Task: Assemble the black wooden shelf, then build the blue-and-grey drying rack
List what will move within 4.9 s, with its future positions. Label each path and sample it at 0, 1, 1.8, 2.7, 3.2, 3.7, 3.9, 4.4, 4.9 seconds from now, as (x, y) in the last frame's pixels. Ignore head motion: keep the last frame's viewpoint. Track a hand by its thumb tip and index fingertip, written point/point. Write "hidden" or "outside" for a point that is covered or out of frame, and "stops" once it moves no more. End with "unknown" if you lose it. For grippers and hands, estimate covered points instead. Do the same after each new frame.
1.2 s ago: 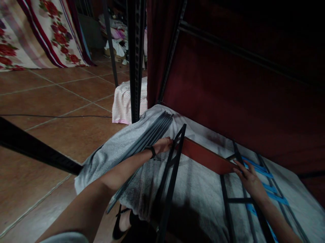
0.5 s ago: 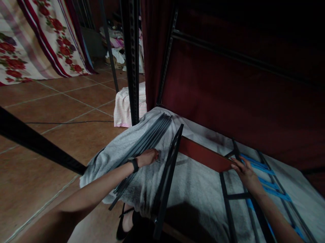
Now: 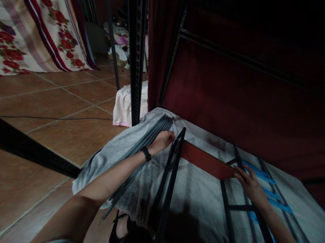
left hand: (172, 139)/(173, 141) (179, 138)/(180, 140) (180, 137)/(181, 136) (186, 138)/(181, 138) (181, 139)/(182, 140) (178, 138)/(181, 141) (177, 138)/(181, 141) (181, 136)/(180, 141) (183, 137)/(181, 139)
right hand: (237, 175)/(235, 168) (235, 170)/(233, 163) stops

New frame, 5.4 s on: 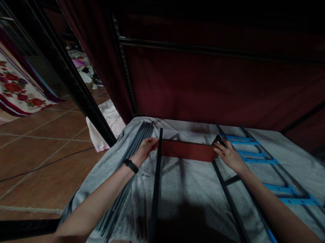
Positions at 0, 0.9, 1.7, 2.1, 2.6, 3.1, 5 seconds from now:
black shelf frame with red-brown boards: (188, 151) (188, 151) (189, 151) (189, 151) (189, 151) (200, 153) (203, 146)
left hand: (160, 139)/(157, 142) (161, 140)/(158, 141) (162, 137)/(158, 141) (155, 148)/(155, 151) unknown
right hand: (216, 149)/(214, 145) (215, 148)/(214, 144) (215, 149)/(214, 144) (215, 149)/(214, 143) (224, 141)/(218, 137) (238, 149)/(230, 147) (227, 146)/(223, 146)

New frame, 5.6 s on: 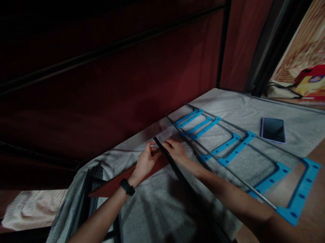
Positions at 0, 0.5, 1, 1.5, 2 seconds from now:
black shelf frame with red-brown boards: (129, 177) (126, 181) (127, 183) (137, 176) (132, 181)
left hand: (159, 153)/(157, 145) (161, 153)/(163, 151) (161, 154)/(163, 150) (124, 168)/(127, 158) (96, 195)/(99, 191)

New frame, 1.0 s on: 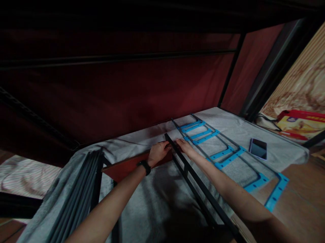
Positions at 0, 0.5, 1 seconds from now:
black shelf frame with red-brown boards: (137, 165) (146, 162) (141, 165)
left hand: (171, 147)/(171, 145) (141, 150)/(144, 143) (107, 171)/(108, 169)

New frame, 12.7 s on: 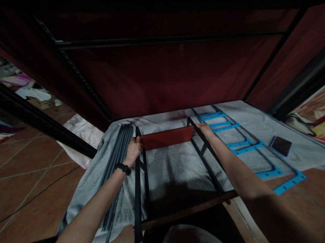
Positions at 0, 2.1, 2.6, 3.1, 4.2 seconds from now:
left hand: (139, 137)/(140, 140) (142, 152)/(143, 151) (145, 155)/(143, 151) (145, 154)/(142, 151) (141, 152)/(142, 152)

